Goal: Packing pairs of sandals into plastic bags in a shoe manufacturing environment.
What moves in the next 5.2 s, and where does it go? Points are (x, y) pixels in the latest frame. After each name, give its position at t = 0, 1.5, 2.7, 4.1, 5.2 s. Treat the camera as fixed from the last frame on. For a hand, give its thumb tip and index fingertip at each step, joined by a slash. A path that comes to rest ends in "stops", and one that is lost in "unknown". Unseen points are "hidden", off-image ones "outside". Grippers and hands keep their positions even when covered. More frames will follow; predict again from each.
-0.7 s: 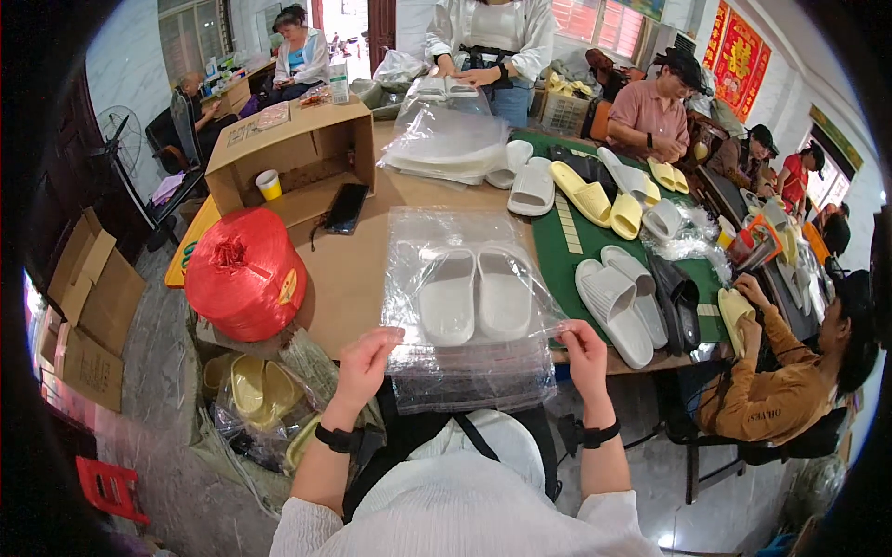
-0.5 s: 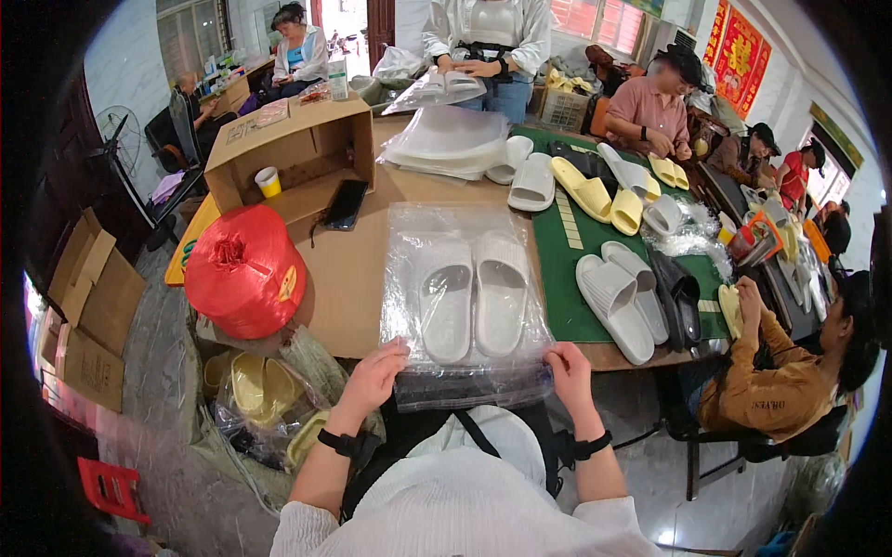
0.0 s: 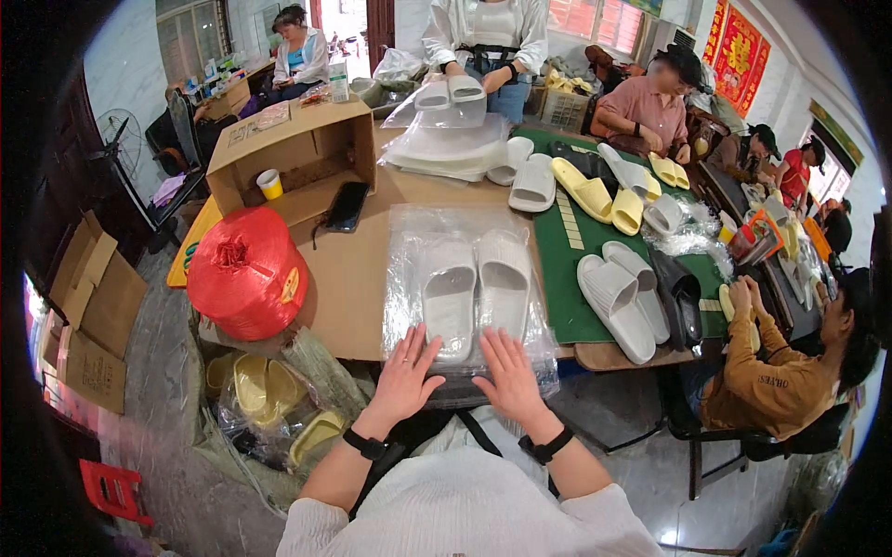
pair of white sandals in clear plastic bag: (475, 297) (490, 289) (288, 359) (261, 404) (270, 391)
left hand: (443, 379)/(440, 338) (439, 358)/(435, 322) (298, 443)/(278, 417) (321, 412)/(323, 415) (438, 372)/(432, 333)
right hand: (480, 378)/(485, 339) (532, 365)/(550, 331) (523, 369)/(531, 344) (503, 374)/(510, 350) (501, 381)/(512, 354)

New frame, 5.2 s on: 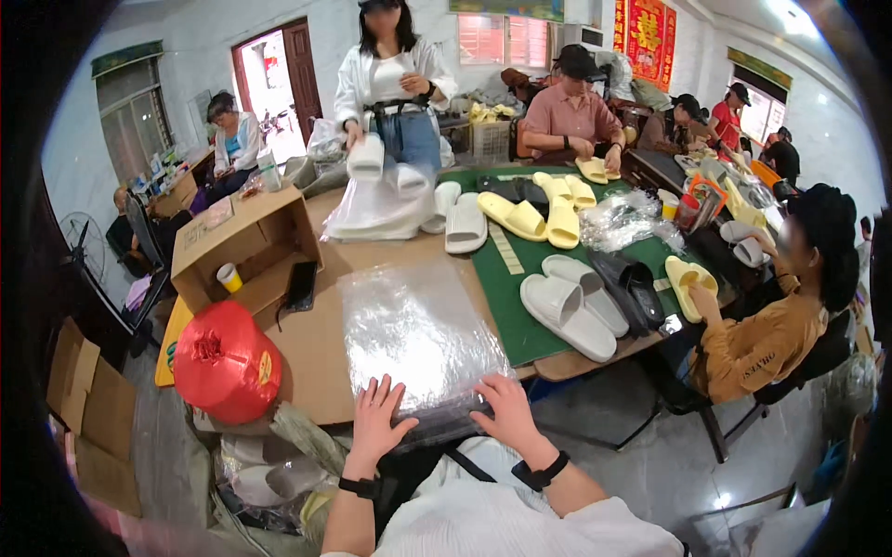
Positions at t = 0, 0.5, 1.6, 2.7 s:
pair of light gray ribbed sandals: (574, 304) (568, 300) (504, 329) (524, 338)
right hand: (476, 413)/(478, 386) (581, 308)/(595, 290) (508, 330)/(514, 324) (535, 340)/(541, 344)

